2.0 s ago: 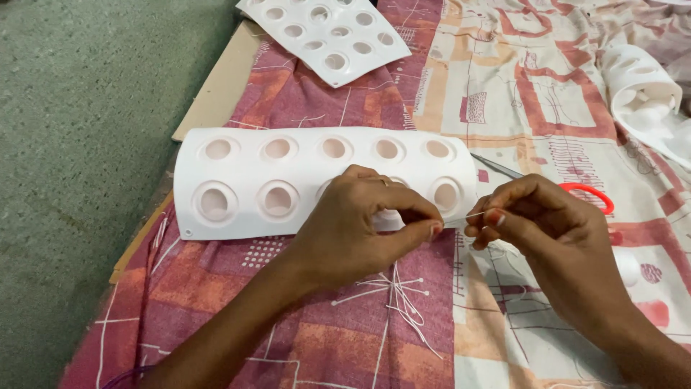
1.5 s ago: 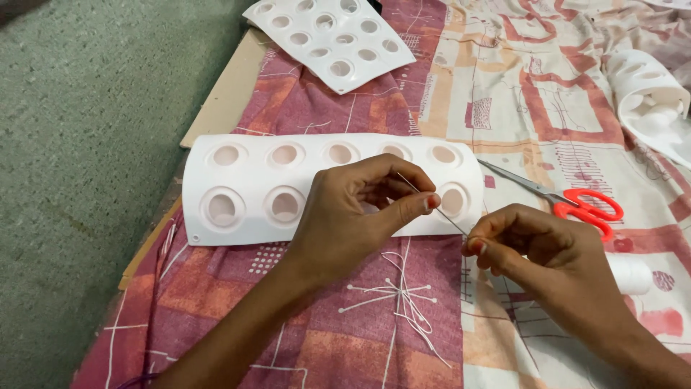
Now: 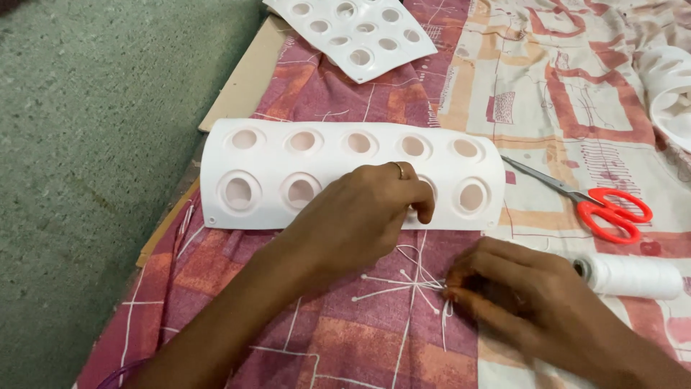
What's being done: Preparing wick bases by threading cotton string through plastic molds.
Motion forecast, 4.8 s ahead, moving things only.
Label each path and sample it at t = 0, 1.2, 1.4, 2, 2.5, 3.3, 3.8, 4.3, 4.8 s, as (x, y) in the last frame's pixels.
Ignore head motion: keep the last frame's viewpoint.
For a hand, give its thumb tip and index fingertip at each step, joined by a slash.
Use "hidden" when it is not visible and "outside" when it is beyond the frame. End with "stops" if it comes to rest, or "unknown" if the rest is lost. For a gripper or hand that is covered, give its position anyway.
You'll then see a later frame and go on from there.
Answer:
long metal needle: hidden hidden hidden hidden hidden (440, 216) (448, 222) (473, 233) (474, 237)
white cotton string: (432, 284) (465, 285) (459, 285) (462, 267) (459, 270) (481, 268) stops
left hand: (398, 209)/(416, 218) (391, 234)/(388, 234) (391, 234)/(403, 238) (416, 233)/(404, 232) (427, 227)/(421, 225) (431, 212)/(458, 189) (447, 230)/(460, 222) (465, 243)/(472, 231) (466, 246)/(471, 233)
right hand: (467, 306)/(459, 283) (517, 302)/(512, 288) (508, 306)/(494, 286) (506, 298)/(502, 278) (507, 244)/(504, 211) (491, 246)/(478, 231) (498, 239)/(480, 234) (499, 241)/(495, 223) (494, 248)/(502, 230)

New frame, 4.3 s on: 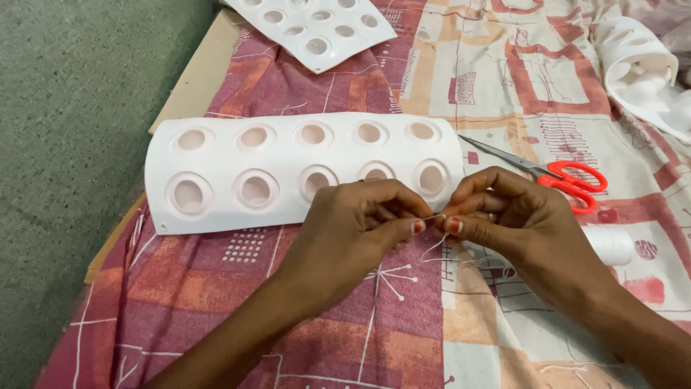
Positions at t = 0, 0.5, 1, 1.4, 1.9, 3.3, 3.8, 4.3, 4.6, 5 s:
white cotton string: (441, 244) (439, 249) (436, 251) (435, 250) (434, 249) (438, 250) (428, 245) stops
right hand: (457, 225)/(454, 207) (453, 232)/(460, 213) (450, 233)/(457, 215) (450, 232)/(456, 212) (450, 233)/(451, 210) (451, 224)/(437, 218) (452, 221)/(440, 228) stops

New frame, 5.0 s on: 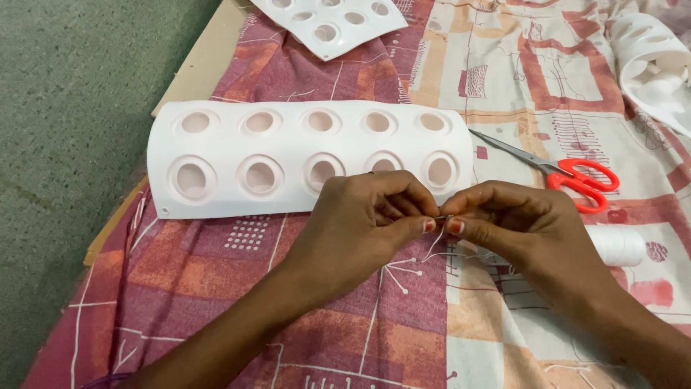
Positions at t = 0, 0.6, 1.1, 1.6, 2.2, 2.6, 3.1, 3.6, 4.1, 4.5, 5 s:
long metal needle: (437, 218) (434, 215) (433, 208) (425, 213) (413, 209) (415, 208) (415, 210) (412, 208) (426, 204) (438, 199) (443, 210)
white cotton string: (436, 241) (432, 241) (434, 240) (435, 251) (435, 242) (439, 243) (434, 247) (436, 243) (448, 233) (445, 236) (445, 242)
left hand: (430, 227)/(433, 215) (427, 226)/(429, 213) (425, 218)/(428, 211) (441, 234)/(452, 234) (442, 224)/(445, 235) (442, 224)/(446, 236) (443, 226)/(447, 238) (440, 222)/(446, 232) (410, 205)/(442, 207) (426, 213)/(435, 198) (432, 221)/(439, 213)
right hand: (458, 226)/(446, 217) (454, 229)/(445, 207) (456, 223)/(445, 224) (455, 243)/(463, 242) (466, 219)/(450, 207) (465, 220)/(457, 225) (466, 216)/(459, 227) (459, 227)/(455, 218) (474, 205)/(464, 193) (466, 218)/(474, 198) (462, 228)/(484, 207)

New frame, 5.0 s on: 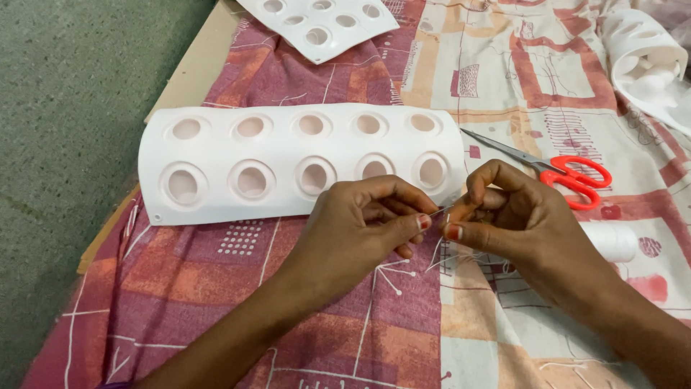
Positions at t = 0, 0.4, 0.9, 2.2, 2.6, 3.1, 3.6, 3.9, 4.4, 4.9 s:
long metal needle: (436, 213) (437, 216) (438, 217) (436, 209) (436, 212) (437, 213) (438, 213) (437, 213) (447, 219) (456, 211)
right hand: (456, 230)/(477, 210) (456, 228)/(476, 206) (456, 230)/(478, 206) (463, 213)/(453, 219) (463, 219)/(450, 222) (459, 216)/(451, 222) (463, 218)/(452, 219) (457, 219)/(451, 220) (466, 225)/(457, 215) (461, 224)/(455, 213)

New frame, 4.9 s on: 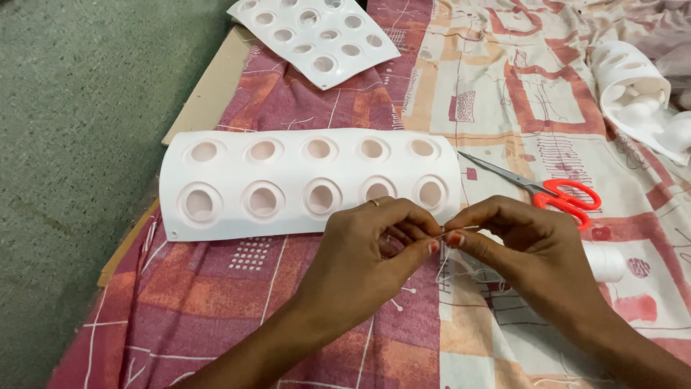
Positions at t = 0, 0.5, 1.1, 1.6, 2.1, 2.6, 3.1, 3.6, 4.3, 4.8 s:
white silicone mold: (310, 184) (316, 188) (305, 185) (290, 183) (287, 181) (286, 181) (287, 179) (286, 184) (288, 184) (301, 189)
long metal needle: (453, 230) (541, 131) (506, 226) (494, 234) (484, 233) (478, 229) (460, 224) (447, 205) (448, 208) hidden
white cotton string: (444, 263) (565, 206) (525, 305) (497, 308) (488, 313) (501, 287) (470, 282) (444, 244) (427, 245) hidden
left hand: (433, 247)/(436, 232) (421, 240)/(443, 199) (392, 172)/(380, 192) (369, 161)/(364, 191) (369, 161)/(361, 195) (366, 161)/(363, 195) (369, 164)/(361, 190) (372, 162)/(367, 176) (373, 167)/(382, 162) (417, 193)/(409, 186)
right hand: (459, 242)/(453, 231) (600, 153)/(600, 148) (572, 228)/(604, 222) (561, 244)/(591, 241) (544, 240)/(575, 235) (541, 245)/(574, 244) (507, 254)/(503, 251) (471, 220)/(492, 225) (462, 218)/(479, 218) (458, 236)/(499, 176)

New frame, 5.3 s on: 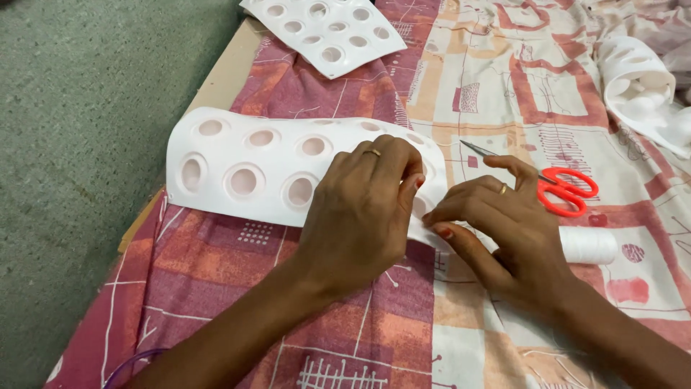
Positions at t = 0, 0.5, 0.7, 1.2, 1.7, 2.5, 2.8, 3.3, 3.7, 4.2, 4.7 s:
white silicone mold: (306, 175) (305, 181) (305, 182) (305, 180) (309, 183) (309, 184) (311, 186) (313, 188) (315, 186) (314, 187) (312, 193)
long metal needle: hidden hidden hidden (415, 225) (433, 222) (458, 233) (450, 247) (470, 236) (477, 229) (480, 225) (491, 203)
left hand: (417, 178)/(411, 171) (455, 225)/(443, 180) (447, 239)/(435, 193) (434, 252)/(430, 209) (428, 267)/(435, 214) (411, 237)/(411, 231) (404, 250)/(404, 253) (393, 242)/(393, 250) (417, 251)/(420, 248) (419, 240)/(422, 232) (413, 196)/(416, 192)
right hand: (440, 227)/(436, 221) (440, 233)/(430, 223) (439, 234)/(432, 219) (438, 230)/(432, 223) (461, 218)/(456, 217) (463, 237)/(458, 237) (460, 247)/(458, 249) (467, 241)/(464, 243) (475, 236)/(470, 235) (476, 231)/(473, 233) (486, 214)/(482, 211)

